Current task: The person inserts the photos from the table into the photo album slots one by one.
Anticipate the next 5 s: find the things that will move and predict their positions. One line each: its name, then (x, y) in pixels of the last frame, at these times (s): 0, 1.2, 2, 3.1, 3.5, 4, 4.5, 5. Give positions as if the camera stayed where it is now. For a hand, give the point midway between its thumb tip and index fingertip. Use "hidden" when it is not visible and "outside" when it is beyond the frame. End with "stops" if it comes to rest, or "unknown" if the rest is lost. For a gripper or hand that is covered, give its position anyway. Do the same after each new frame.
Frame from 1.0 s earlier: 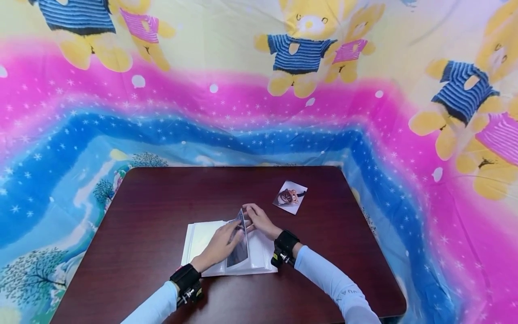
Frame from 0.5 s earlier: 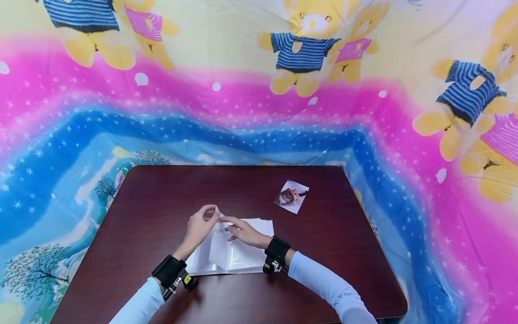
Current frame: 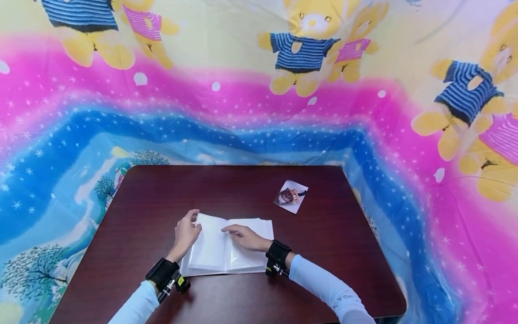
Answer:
cat photo: (291, 196) (291, 196) (290, 196) (285, 195) (279, 196) (260, 207) (247, 221) (248, 222)
left hand: (198, 218) (245, 244) (245, 245) (248, 247) (247, 247) (241, 227) (235, 224) (235, 225)
right hand: (226, 234) (260, 221) (298, 206) (293, 207) (285, 209) (267, 223) (254, 233) (259, 215)

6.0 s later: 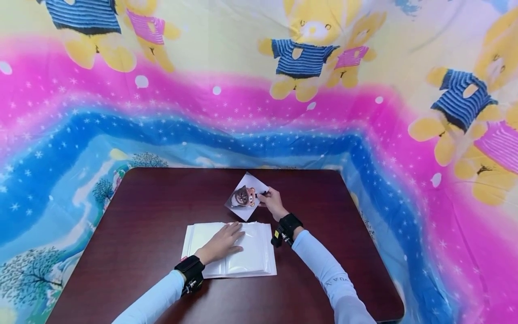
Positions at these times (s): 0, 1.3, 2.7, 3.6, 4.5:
cat photo: (246, 197) (248, 206) (244, 220) (244, 232) (244, 243)
right hand: (258, 192) (258, 198) (249, 203) (248, 212) (250, 219)

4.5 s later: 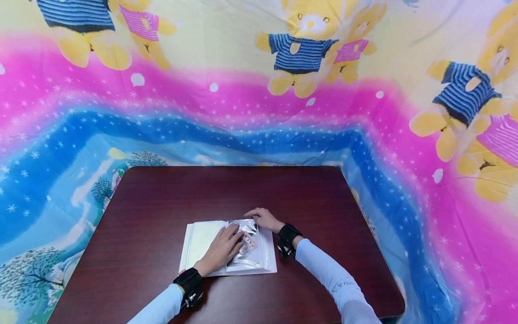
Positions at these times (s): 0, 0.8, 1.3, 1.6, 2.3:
white photo album: (227, 248) (227, 248) (227, 245) (232, 243) (243, 236)
left hand: (241, 239) (185, 238) (191, 224) (212, 215) (250, 230)
right hand: (250, 217) (253, 238) (252, 237) (249, 234) (258, 214)

